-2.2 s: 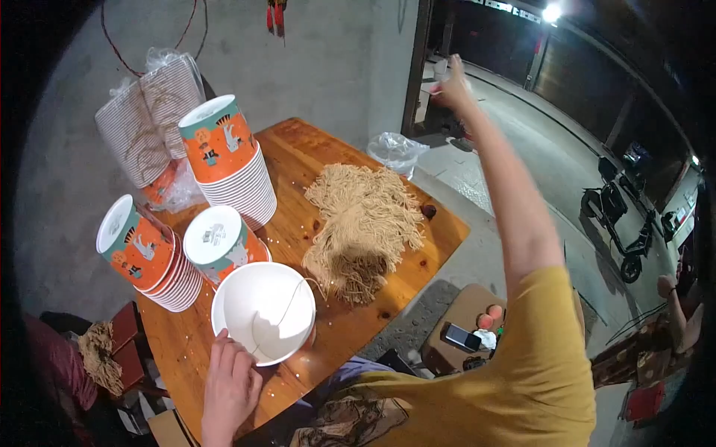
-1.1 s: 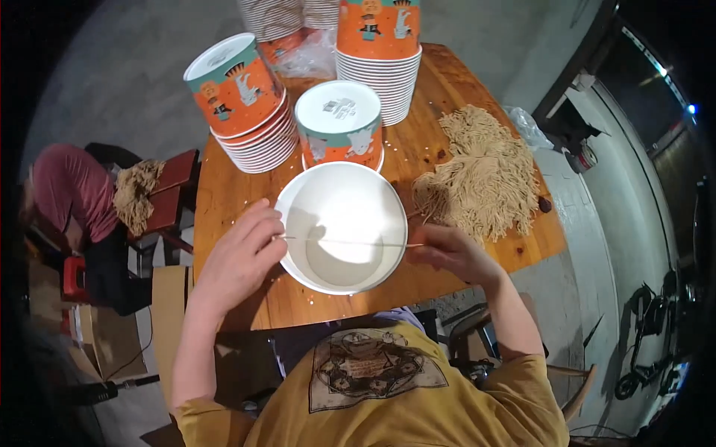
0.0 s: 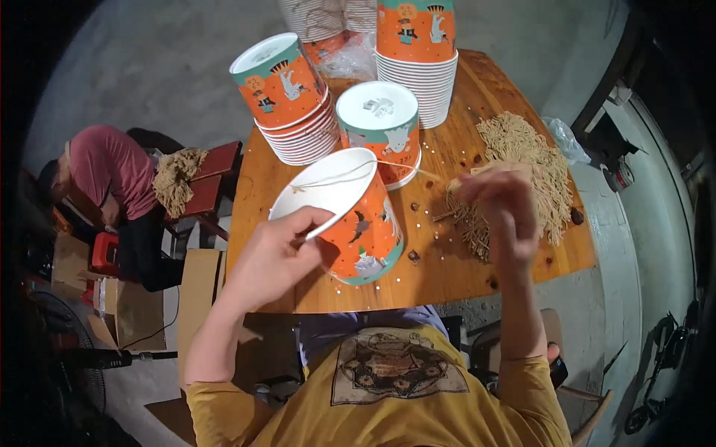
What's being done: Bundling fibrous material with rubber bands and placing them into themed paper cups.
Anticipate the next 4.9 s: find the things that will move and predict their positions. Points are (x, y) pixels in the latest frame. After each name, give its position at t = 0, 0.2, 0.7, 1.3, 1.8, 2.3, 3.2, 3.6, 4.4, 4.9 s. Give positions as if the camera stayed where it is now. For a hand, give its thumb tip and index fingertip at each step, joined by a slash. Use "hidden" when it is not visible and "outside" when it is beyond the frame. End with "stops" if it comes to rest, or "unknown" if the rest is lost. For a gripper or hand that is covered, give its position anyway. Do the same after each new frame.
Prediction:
orange Halloween paper bucket: (345, 219) (344, 214) (344, 204) (334, 213) (334, 207) (338, 211) (344, 200) (344, 200) (340, 199) (336, 197)
piece of tan twine: (378, 162) (373, 166) (368, 158) (362, 162) (368, 156) (382, 165) (393, 191) (397, 193) (394, 183) (385, 166)
left hand: (317, 244)/(333, 225) (305, 226)/(325, 208) (303, 217)/(328, 183) (316, 215)/(327, 191) (340, 226)/(336, 216) (356, 239)/(354, 227) (412, 270)/(415, 250) (401, 263)/(398, 254) (359, 237)/(360, 218) (351, 229)/(359, 203)
right hand: (482, 205)/(477, 188) (424, 201)/(422, 192) (393, 203)/(381, 193) (371, 218)/(356, 198) (373, 231)/(362, 205) (386, 235)/(386, 229) (433, 263)/(430, 255) (418, 261)/(421, 248) (403, 239)/(403, 230) (387, 228)/(396, 229)

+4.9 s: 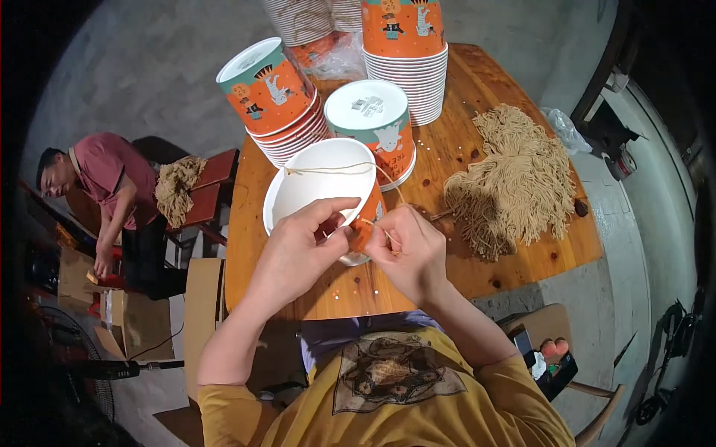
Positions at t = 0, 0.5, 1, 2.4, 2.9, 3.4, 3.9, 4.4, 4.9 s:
piece of tan twine: (375, 167) (375, 166) (381, 172) (370, 174) (371, 176) (374, 177) (375, 169) (372, 177) (353, 181)
left hand: (342, 233)/(350, 206) (345, 235)/(355, 204) (353, 228)/(364, 221) (360, 200)/(363, 206) (357, 196)/(359, 201) (361, 205)/(363, 204) (368, 199)/(367, 197) (374, 203)/(376, 203) (387, 215)/(391, 201)
right hand: (380, 231)/(389, 232) (378, 230)/(387, 231) (376, 234)/(385, 231) (380, 218)/(384, 213) (378, 221)/(382, 217) (377, 225)/(382, 222) (392, 220)/(396, 213) (384, 220)/(399, 217) (372, 209)/(385, 201)

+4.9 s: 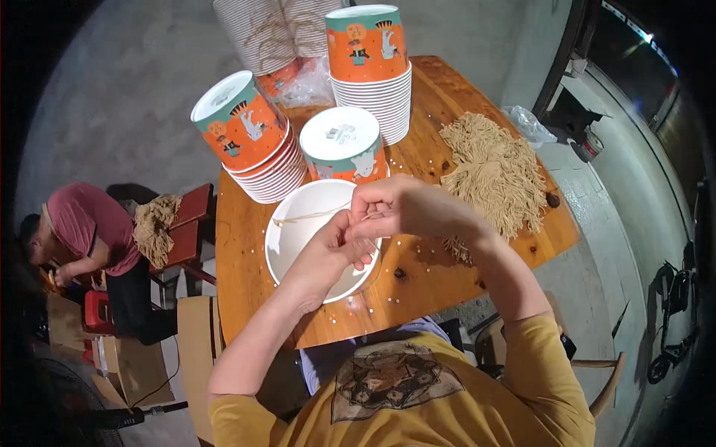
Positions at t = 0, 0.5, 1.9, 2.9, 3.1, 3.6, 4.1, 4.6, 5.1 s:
orange Halloween paper bucket: (322, 241) (328, 244) (334, 242) stops
piece of tan twine: (336, 211) (337, 213) (372, 212) (387, 217) (389, 219) (383, 222) (384, 219) (384, 219) (355, 219)
left hand: (372, 239)/(373, 225) (377, 242)/(381, 238) (389, 239)/(389, 235) (383, 238)/(388, 231) (382, 242)/(385, 230) (381, 245)/(384, 231) (385, 239)/(389, 232) (384, 244)/(391, 234) (389, 250)/(393, 237)
right hand: (358, 237)/(369, 227) (358, 234)/(363, 226) (398, 239)/(406, 227) (398, 257)/(393, 246) (403, 255)/(398, 244) (400, 242)/(399, 224) (402, 252)/(394, 237) (401, 252)/(399, 237) (397, 246)/(399, 239)

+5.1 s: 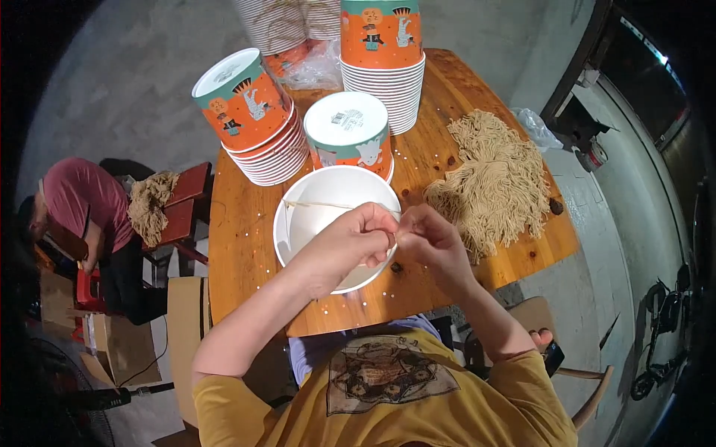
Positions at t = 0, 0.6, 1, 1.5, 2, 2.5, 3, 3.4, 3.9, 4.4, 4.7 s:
orange Halloween paper bucket: (337, 229) (345, 233) (345, 233) (345, 233) (345, 232) (345, 231) (349, 230) (345, 225) (352, 223) stops
piece of tan twine: (356, 208) (387, 211) (388, 211) (390, 212) (396, 212) (345, 209) (352, 209) (393, 214) (405, 220) (353, 203) (348, 203)
right hand: (398, 239)/(400, 233) (395, 249)/(398, 234) (399, 250)/(398, 245) (398, 252)/(404, 236) (405, 250)/(411, 231) (407, 243)/(413, 235) (405, 246)/(410, 241) (404, 248)/(410, 236) (408, 244)/(411, 240) (408, 246)/(411, 244) (411, 245)/(416, 243)

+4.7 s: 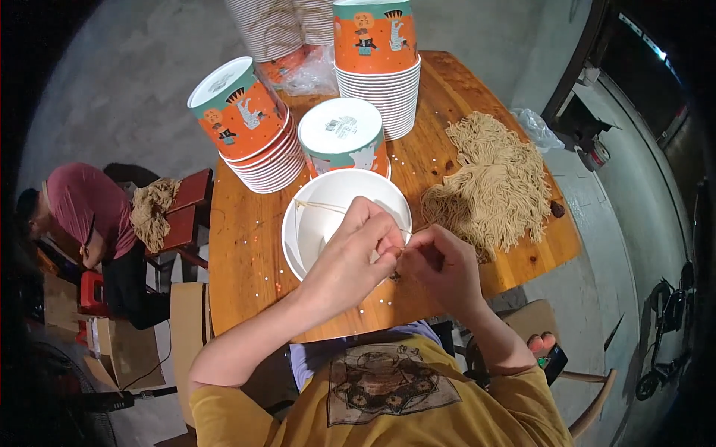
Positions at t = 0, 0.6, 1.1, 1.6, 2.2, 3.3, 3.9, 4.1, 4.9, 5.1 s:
piece of tan twine: (343, 211) (379, 224) (382, 222) (367, 218) (388, 225) (380, 224) (358, 217) (364, 217) (372, 218) (374, 219)

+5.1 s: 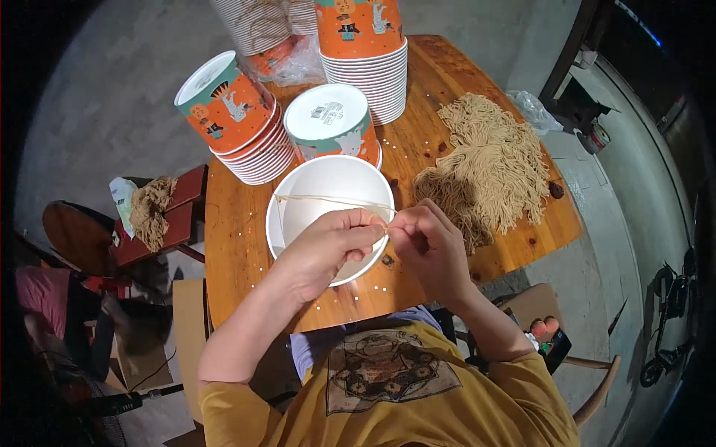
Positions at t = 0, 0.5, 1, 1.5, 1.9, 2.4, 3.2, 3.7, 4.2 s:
piece of tan twine: (360, 205) (362, 205) (359, 207) (352, 208) (352, 204) (347, 202) (341, 207) stops
right hand: (392, 235)/(402, 225) (400, 237)/(397, 223) (396, 231)/(395, 220) (393, 228)/(393, 230) (393, 222)/(398, 220) (396, 219)/(397, 226) (400, 228)/(405, 229) (398, 226)/(400, 226) (402, 216)/(404, 222)

